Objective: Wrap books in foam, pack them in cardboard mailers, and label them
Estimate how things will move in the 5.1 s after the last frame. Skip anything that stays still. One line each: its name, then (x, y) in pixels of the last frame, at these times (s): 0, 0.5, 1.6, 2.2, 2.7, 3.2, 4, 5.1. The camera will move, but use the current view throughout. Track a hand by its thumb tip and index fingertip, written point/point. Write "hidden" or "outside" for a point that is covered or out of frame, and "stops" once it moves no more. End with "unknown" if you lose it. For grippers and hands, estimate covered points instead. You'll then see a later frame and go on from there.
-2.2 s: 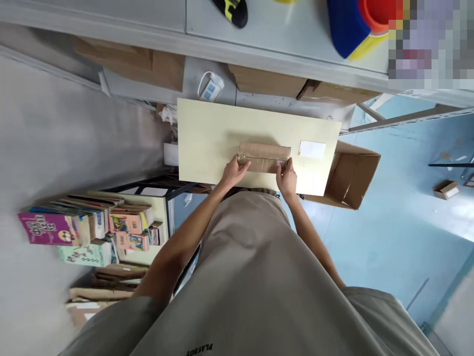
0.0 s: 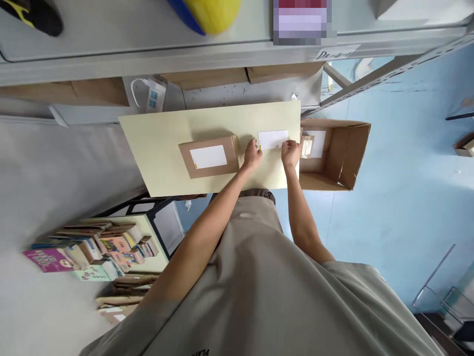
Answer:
white shipping label: (273, 139) (272, 140) (269, 140) (254, 141) (250, 141) (249, 142) hidden (150, 184)
right hand: (285, 142)/(285, 141) (283, 142)/(285, 140) (283, 141)/(282, 144) (253, 144)/(255, 147) (253, 130)/(256, 140) (253, 128)/(256, 141) (254, 129)/(257, 140) (159, 190)/(187, 194)

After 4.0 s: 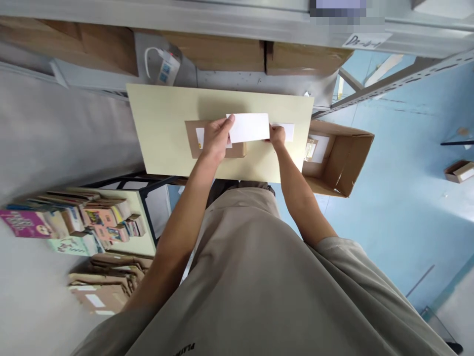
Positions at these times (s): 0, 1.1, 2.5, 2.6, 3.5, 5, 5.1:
white shipping label: hidden (160, 148) (85, 157) (82, 158) (88, 163) (133, 164) (140, 162)
right hand: (263, 120)/(265, 131) (165, 155)/(191, 166) (71, 169)/(93, 162) (64, 171)/(91, 163) (84, 172)/(103, 171) (132, 178)/(150, 181) (137, 175)/(156, 178)

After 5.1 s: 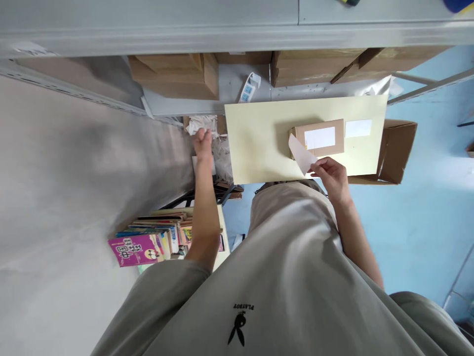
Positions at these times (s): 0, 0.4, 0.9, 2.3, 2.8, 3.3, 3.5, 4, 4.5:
white shipping label: (301, 154) (316, 144) (339, 144) (312, 138) (312, 136) (309, 136) (310, 136) (310, 134) (312, 132)
left hand: (221, 122)/(225, 136) (320, 167)/(313, 154) (339, 147)/(321, 146) (305, 130)/(297, 139) (313, 126)/(305, 136) (299, 133)/(298, 137) (299, 133)/(298, 138) (298, 135)/(298, 138) (300, 135)/(296, 133)
right hand: (307, 164)/(312, 167) (318, 155)/(318, 159) (352, 144)/(346, 147) (329, 133)/(328, 139) (327, 133)/(324, 137) (326, 134)/(324, 136) (319, 139)/(321, 141) (303, 141)/(306, 143) (297, 131)/(300, 135)

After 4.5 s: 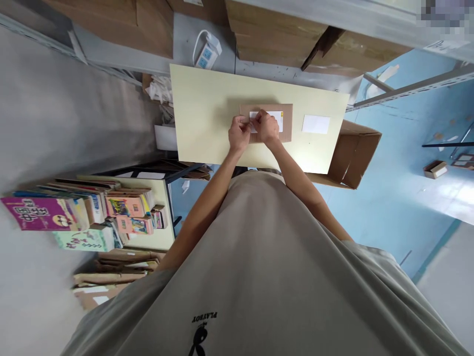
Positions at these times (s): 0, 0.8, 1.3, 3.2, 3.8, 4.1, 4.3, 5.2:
small brown cardboard mailer: (268, 122) (266, 124) (272, 147) (340, 149) (340, 149) hidden hidden hidden
left hand: (252, 121)/(248, 118) (240, 127)/(238, 128) (248, 145)/(249, 140) (366, 149)/(371, 143) (289, 167)/(286, 158) (221, 201)/(220, 190) (170, 233)/(162, 225) (93, 252)/(94, 246)
right hand: (249, 116)/(253, 121) (288, 132)/(289, 137) (290, 154)/(292, 155) (368, 170)/(361, 167) (350, 152)/(337, 141) (226, 203)/(221, 184) (163, 240)/(165, 221) (48, 227)/(60, 211)

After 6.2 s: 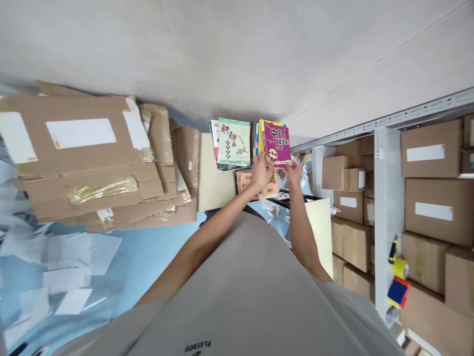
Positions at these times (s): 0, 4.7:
purple book: (278, 144) (239, 143)
yellow book with blue spine: (263, 134) (199, 169)
left hand: (271, 163)/(270, 155) (175, 153)/(176, 145)
right hand: (285, 160)/(286, 159) (201, 168)/(196, 151)

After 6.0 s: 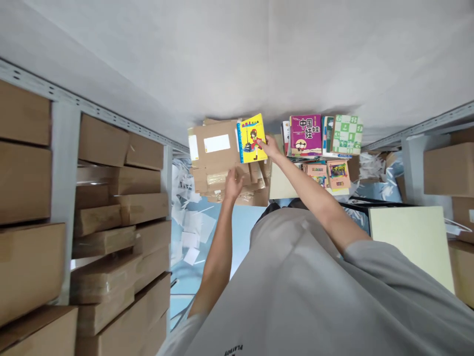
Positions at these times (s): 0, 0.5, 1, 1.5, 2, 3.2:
yellow book with blue spine: (252, 138) (353, 196) (449, 266) outside outside outside
left hand: (244, 175)/(237, 166) (345, 191)/(335, 194) (453, 264)/(428, 253) outside outside outside/(470, 275)
right hand: (250, 138)/(256, 139) (363, 206)/(354, 200) (463, 285)/(435, 268) outside outside outside

